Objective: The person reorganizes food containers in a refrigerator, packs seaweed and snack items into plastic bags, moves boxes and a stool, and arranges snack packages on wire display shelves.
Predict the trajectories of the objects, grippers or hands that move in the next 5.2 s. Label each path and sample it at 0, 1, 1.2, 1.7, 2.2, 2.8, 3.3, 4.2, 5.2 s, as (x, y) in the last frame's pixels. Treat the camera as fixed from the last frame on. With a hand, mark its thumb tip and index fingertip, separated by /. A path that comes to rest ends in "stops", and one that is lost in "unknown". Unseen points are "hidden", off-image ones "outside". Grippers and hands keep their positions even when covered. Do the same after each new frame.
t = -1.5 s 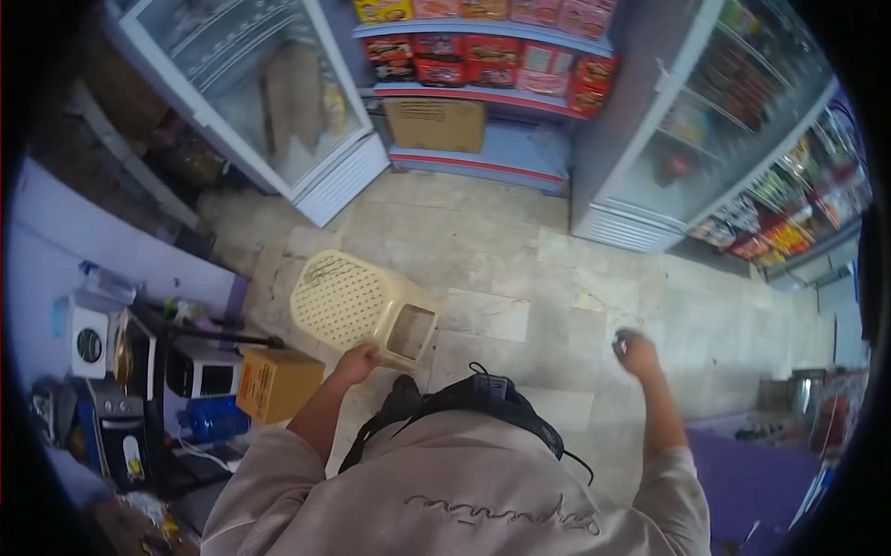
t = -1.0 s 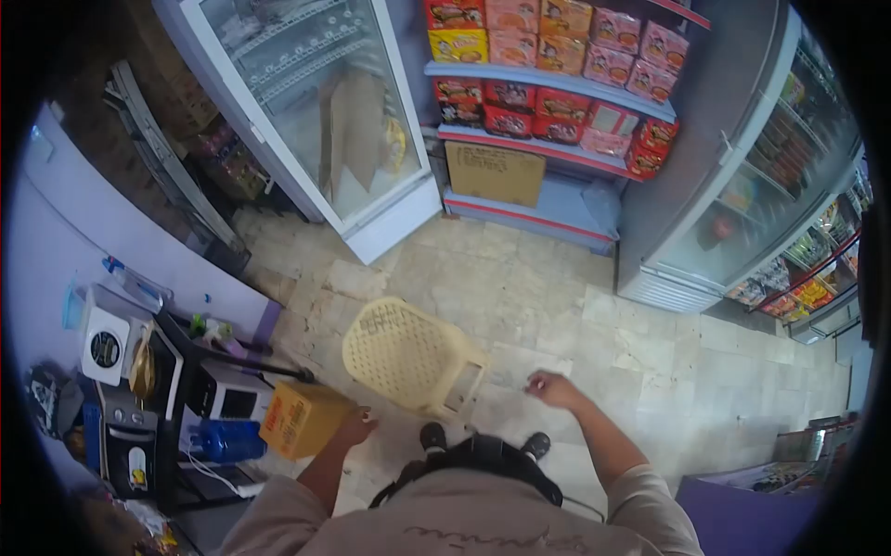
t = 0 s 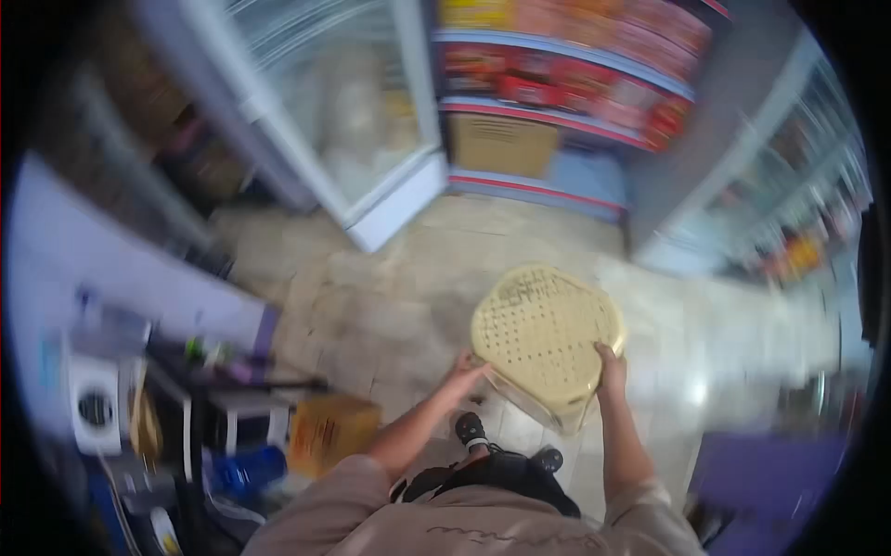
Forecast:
cream plastic stool: (546, 339) (616, 546) (607, 554) (593, 542) stops
yellow cardboard box with red print: (333, 434) (333, 434) (333, 434) (333, 434) (333, 434) (330, 441) (336, 443) (544, 308) (571, 202)
left hand: (483, 364)/(467, 350) (544, 513)/(540, 488) (554, 523)/(552, 499) (473, 520)/(469, 498) (335, 550)/(329, 540) (296, 506)/(297, 503) (297, 458)/(310, 458) (536, 260)/(529, 249) (612, 166)/(616, 150)
right hand: (601, 348)/(603, 339) outside outside outside (473, 512)/(477, 497) (320, 465)/(323, 448) (321, 433)/(339, 415) (580, 338)/(574, 355) (602, 214)/(584, 212)

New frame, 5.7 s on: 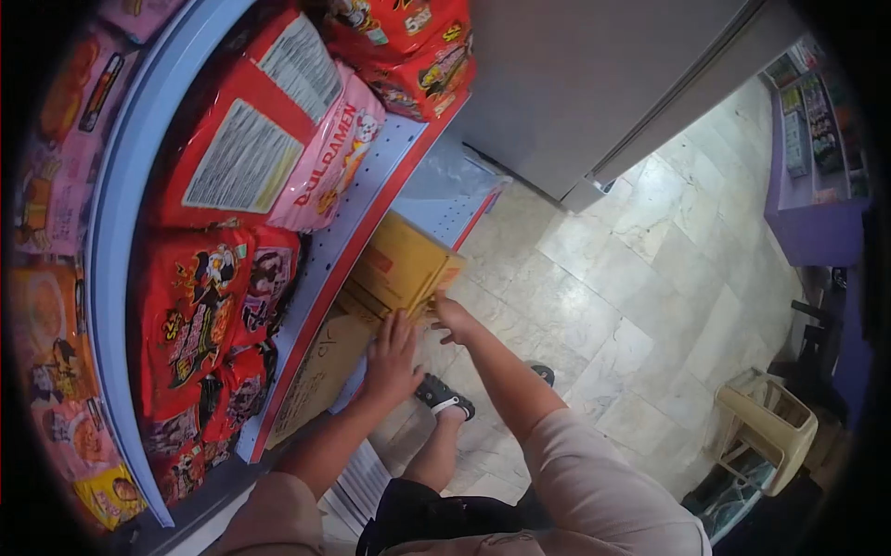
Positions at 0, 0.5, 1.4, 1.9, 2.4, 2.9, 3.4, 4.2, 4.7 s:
translucent white plastic bag: (471, 177) (471, 177) (546, 399) (734, 539) hidden outside outside hidden hidden
left hand: (425, 370)/(418, 324) (410, 325)/(401, 273) (693, 528)/(707, 485) unknown
right hand: (438, 286)/(433, 303) (497, 212)/(500, 204) outside/(719, 516) outside unknown

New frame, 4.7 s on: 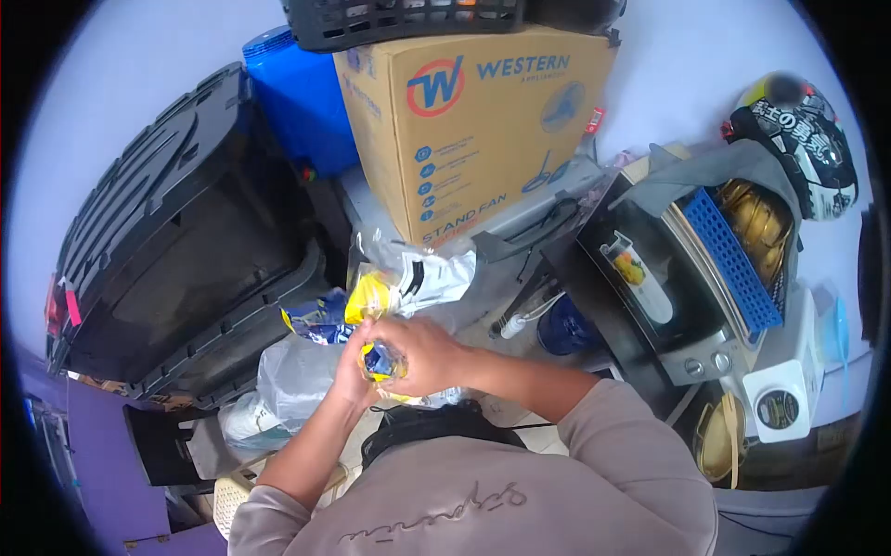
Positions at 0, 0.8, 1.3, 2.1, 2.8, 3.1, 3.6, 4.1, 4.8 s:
translucent white plastic bag: (303, 378) (288, 363) (200, 402) (343, 369) (327, 329) (373, 297) (407, 268) (337, 264) (334, 334)
bunch of blue, yellow and silver wrappers: (379, 306) (364, 312) (259, 281) (338, 355) (328, 330) (372, 303) (408, 267) hidden hidden
pink and clear plastic wrapper: (625, 158) (625, 158) (625, 158) (625, 158) (625, 158) (625, 158) (592, 140) (427, 251) (333, 312)
left hand: (360, 316)/(395, 322) (252, 340)/(265, 313) (191, 374)/(167, 267) (269, 377)/(284, 353) (292, 346)/(296, 308) (327, 335)/(331, 298) (364, 288)/(370, 240) (383, 268)/(400, 190) (332, 467)/(345, 449)
right hand: (383, 382)/(375, 341) (405, 317)/(426, 265) (260, 312)/(269, 278) (369, 372)/(357, 356) (581, 138)/(605, 126) (591, 161)/(613, 160) (556, 169)/(576, 165) (384, 287)/(396, 240) (311, 292)/(309, 267)

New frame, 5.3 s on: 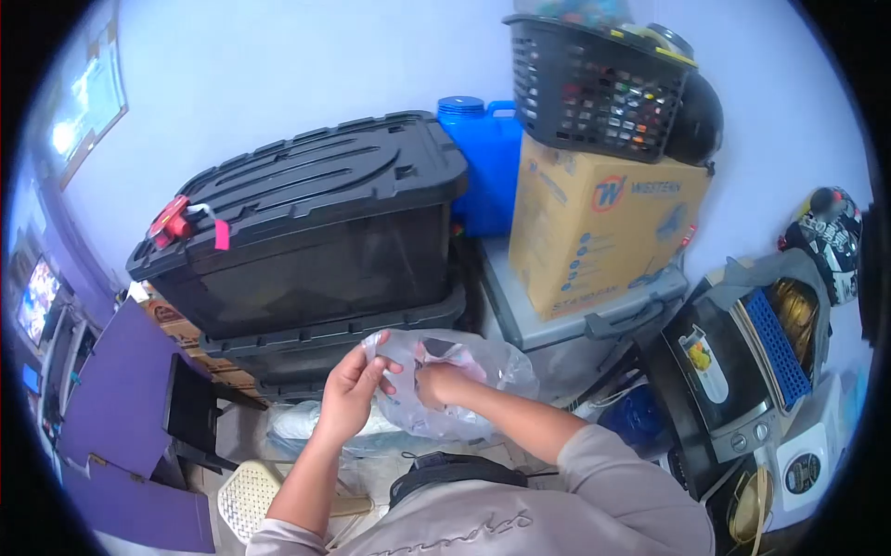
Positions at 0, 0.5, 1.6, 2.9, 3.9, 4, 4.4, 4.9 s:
translucent white plastic bag: (452, 382) (335, 395) (375, 364) (330, 324) (184, 177) (190, 181) stops
pink and clear plastic wrapper: (459, 370) (337, 388) (353, 356) (320, 326) (177, 172) (178, 182) (178, 182) hidden
left hand: (385, 361)/(392, 336) (318, 364)/(329, 333) (343, 368)/(329, 330) (492, 359)/(474, 333) (177, 238)/(159, 209) (172, 276)/(149, 246) outside outside
right hand: (418, 398)/(427, 386) (430, 438)/(406, 378) (402, 391)/(399, 372) (356, 390)/(337, 333) (218, 194)/(203, 175) (210, 199)/(198, 178) (278, 364)/(272, 358) (260, 542)/(250, 541)

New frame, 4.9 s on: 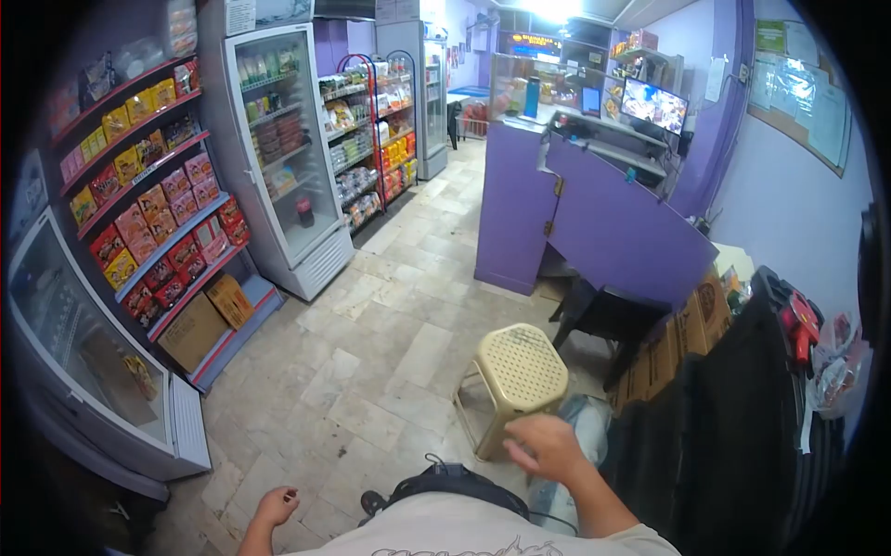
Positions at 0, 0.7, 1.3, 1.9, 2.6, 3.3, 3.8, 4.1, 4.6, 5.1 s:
left hand: (300, 501)/(296, 492) (246, 397)/(246, 392) (241, 333)/(239, 333) (280, 211)/(280, 210) (349, 137)/(351, 137) (405, 74)/(407, 76) (423, 70)/(425, 72) (436, 92)/(436, 92) (442, 111)/(441, 112) (462, 97)/(462, 98)
right hand: (515, 443)/(518, 431) (405, 355)/(413, 348) (261, 155)/(260, 163) (350, 165)/(354, 168) (418, 182)/(425, 185) (459, 141)/(464, 142) (460, 127)/(464, 129) (470, 117)/(473, 119) (466, 94)/(467, 94) (488, 99)/(491, 100)

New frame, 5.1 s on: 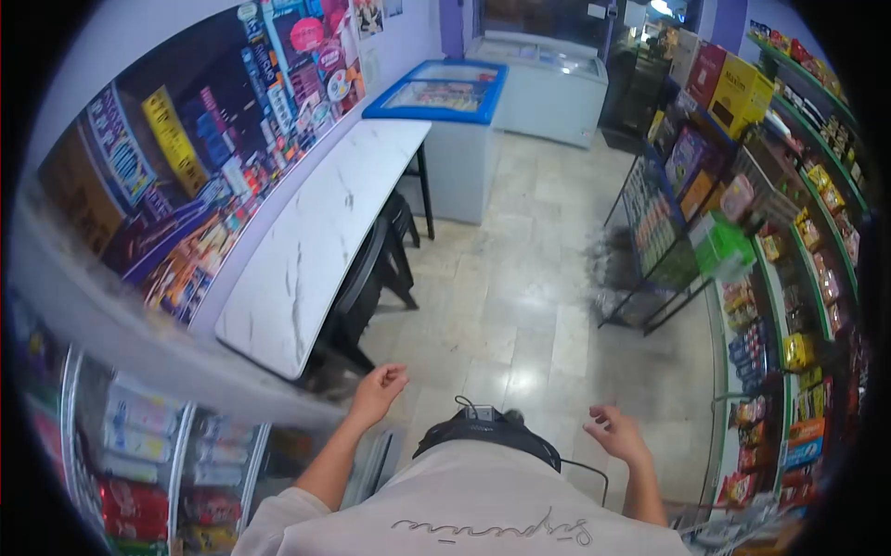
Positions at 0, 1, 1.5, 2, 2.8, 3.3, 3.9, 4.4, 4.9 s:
left hand: (407, 381)/(405, 370) (500, 99)/(500, 101) (559, 91)/(560, 96) (570, 103)/(573, 109) (579, 111)/(584, 117) (585, 120)/(591, 127) (615, 164)/(623, 172) (656, 218)/(664, 231) (755, 319)/(761, 335)
right hand: (589, 426)/(597, 410) (616, 280)/(622, 290) (606, 164)/(615, 170) (459, 227)/(454, 239) (446, 202)/(434, 212) (488, 203)/(482, 219) (492, 312)/(482, 326) (436, 335)/(422, 341) (529, 396)/(515, 402)

